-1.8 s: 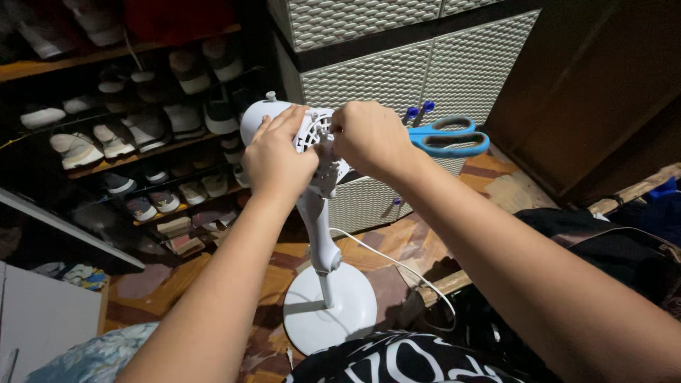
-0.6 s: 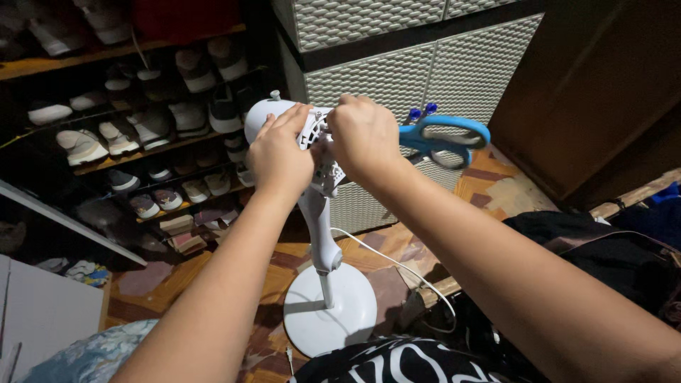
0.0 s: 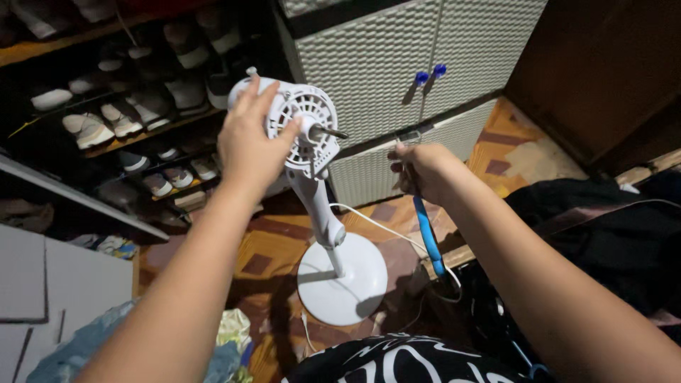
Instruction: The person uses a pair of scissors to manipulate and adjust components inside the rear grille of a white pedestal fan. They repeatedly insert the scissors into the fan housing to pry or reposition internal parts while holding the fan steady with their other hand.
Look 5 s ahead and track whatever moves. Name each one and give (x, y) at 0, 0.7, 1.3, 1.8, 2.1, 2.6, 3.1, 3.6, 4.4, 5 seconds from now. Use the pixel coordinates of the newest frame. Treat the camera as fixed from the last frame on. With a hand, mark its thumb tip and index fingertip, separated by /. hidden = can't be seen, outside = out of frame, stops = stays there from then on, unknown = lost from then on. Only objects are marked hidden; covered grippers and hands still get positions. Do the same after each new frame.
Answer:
blue-handled scissors: (419, 207) (421, 188) (449, 146) (416, 125) (399, 128) (396, 114) (387, 111) (431, 133) (401, 112) (383, 143)
white pedestal fan: (316, 197) (322, 204) (313, 210) (304, 210) (296, 210) (289, 217) (290, 212) stops
left hand: (298, 123)/(274, 86) (278, 96)/(273, 99) (288, 106)/(281, 101) (291, 106)/(285, 102) (287, 107)/(281, 101) (283, 106)/(280, 102) (290, 106)/(281, 105) (294, 106)/(283, 105) (291, 106)/(282, 97) (295, 106)/(285, 102)
right hand: (397, 145)/(389, 158) (361, 133)/(350, 122) (313, 113)/(309, 104) (318, 109)/(306, 104) (306, 112)/(320, 116) (305, 104)/(305, 101) (298, 112)/(294, 108) (312, 107)/(312, 104) (310, 114)/(310, 111) (313, 108)/(319, 115)

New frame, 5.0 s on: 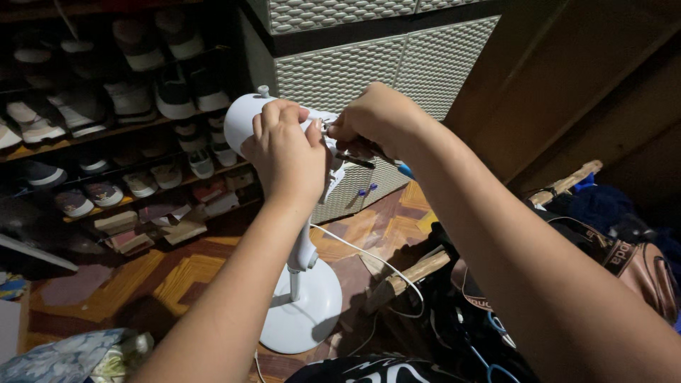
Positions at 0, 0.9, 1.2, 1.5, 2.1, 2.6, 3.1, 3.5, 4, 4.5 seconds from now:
blue-handled scissors: (402, 167) (450, 171) (469, 163) (433, 133) (429, 164) (437, 160) (447, 161) (478, 157) (437, 144) (453, 156)
left hand: (317, 125)/(306, 120) (315, 121)/(307, 116) (319, 122)/(312, 122) (317, 124)/(311, 121) (318, 119)/(309, 115) (322, 134)/(315, 110) (316, 143)/(280, 77) (327, 146)/(302, 95) (323, 131)/(304, 101) (326, 137)/(304, 103)
right hand: (333, 129)/(340, 137) (338, 124)/(343, 134) (339, 124)/(343, 126) (341, 115)/(333, 111) (341, 126)/(328, 114) (344, 128)/(330, 117) (346, 128)/(334, 116) (348, 132)/(349, 120) (345, 136)/(340, 133) (344, 129)/(343, 119)

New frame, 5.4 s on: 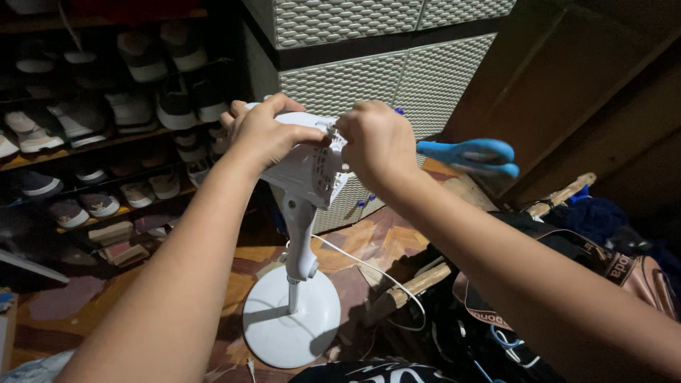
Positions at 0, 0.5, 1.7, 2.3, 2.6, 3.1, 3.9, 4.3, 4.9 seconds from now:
blue-handled scissors: (428, 149) (456, 154) hidden hidden (398, 168) (397, 170) (422, 193) (416, 241) (461, 335)
white pedestal fan: (299, 229) (301, 229) (308, 231) (309, 232) (308, 232) (302, 232) (298, 231) (293, 240) (327, 235)
left hand: (321, 141)/(299, 113) (321, 143)/(300, 112) (313, 135)/(301, 108) (320, 140)/(306, 110) (322, 141)/(310, 111) (316, 139)/(305, 107) (308, 127)/(290, 112) (312, 126)/(297, 121) (477, 375)/(453, 332)
right hand: (349, 135)/(343, 131) (342, 134)/(338, 124) (335, 123)/(339, 118) (333, 127)/(342, 121) (330, 124)/(328, 114) (326, 127)/(326, 116) (387, 141)/(378, 129) (395, 181)/(386, 176) (506, 270)/(477, 262)

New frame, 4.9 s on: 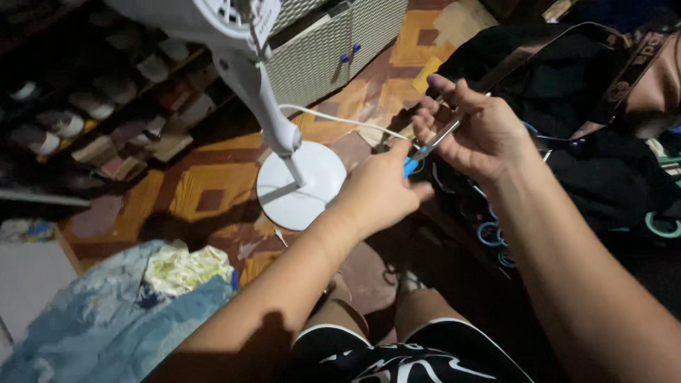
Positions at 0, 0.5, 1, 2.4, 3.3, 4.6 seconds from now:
blue-handled scissors: (415, 160) (367, 176) (361, 160) (341, 93) outside outside
white pedestal fan: (261, 106) (261, 106) (261, 106) (261, 106) (255, 98) (262, 53)
left hand: (427, 191)/(408, 159) (381, 169)/(370, 179) (373, 147)/(368, 159) (357, 73)/(362, 93) outside outside
right hand: (462, 77)/(432, 79) (477, 150)/(469, 159) (433, 179)/(432, 184) (352, 96)/(350, 103) outside outside

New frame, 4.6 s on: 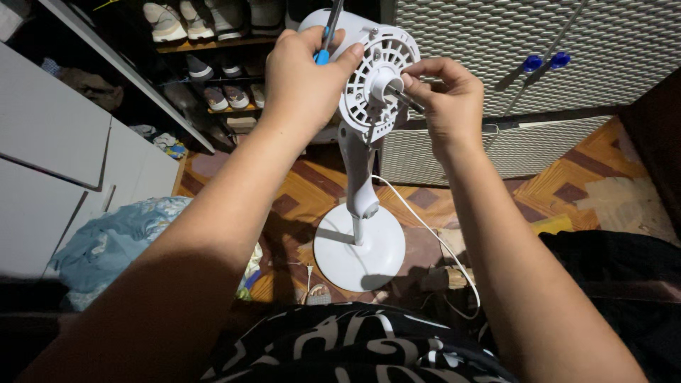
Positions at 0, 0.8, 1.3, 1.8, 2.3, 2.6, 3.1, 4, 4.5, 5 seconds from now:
blue-handled scissors: (322, 55) (318, 54) (374, 137) (447, 142) (436, 149) (379, 88) (357, 68) (356, 75) (384, 72) (371, 25)
white pedestal fan: (359, 170) (359, 172) (359, 220) (340, 167) (333, 165) (324, 164) (303, 149) (282, 125) (286, 129) (291, 135)
left hand: (359, 50)/(335, 37) (349, 33)/(335, 43) (361, 41)/(389, 79) (326, 23)/(319, 18) (351, 21)/(347, 17) (335, 64)/(325, 1) (326, 69)/(333, 6) (324, 66)/(324, 13) (333, 70)/(333, 7) (333, 76)/(335, 21)
right hand: (403, 81)/(412, 72) (418, 78)/(424, 62) (387, 133)/(371, 107) (438, 102)/(419, 118) (405, 100)/(414, 117) (355, 32)/(366, 51) (338, 31)/(345, 48) (339, 27)/(346, 35) (350, 36)/(362, 45) (340, 46)/(344, 27)

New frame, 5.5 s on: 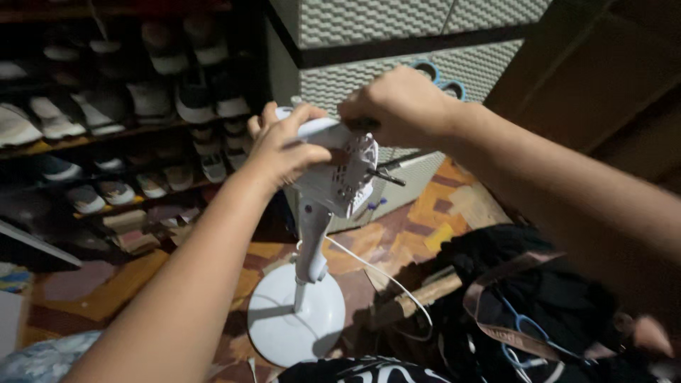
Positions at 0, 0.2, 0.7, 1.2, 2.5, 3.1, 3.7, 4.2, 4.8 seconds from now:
blue-handled scissors: (417, 77) (429, 74) (455, 157) (418, 179) (465, 184) (420, 196) (443, 214) (394, 205) (382, 208)
white pedestal fan: (312, 234) (318, 233) (331, 228) (334, 230) (332, 226) (329, 228) (323, 229) stops
left hand: (331, 159)/(323, 116) (333, 158)/(319, 113) (352, 150)/(327, 98) (344, 128)/(335, 121) (333, 130)/(333, 121) (332, 156)/(323, 117) (329, 173)/(291, 83) (334, 168)/(298, 102) (328, 168)/(317, 104)
right hand: (362, 129)/(359, 121) (356, 125)/(361, 112) (402, 100)/(393, 123) (396, 165)/(397, 166) (390, 156)/(380, 157) (385, 161)/(379, 151) (404, 152)/(394, 153) (365, 147)/(361, 158) (362, 147)/(353, 150)

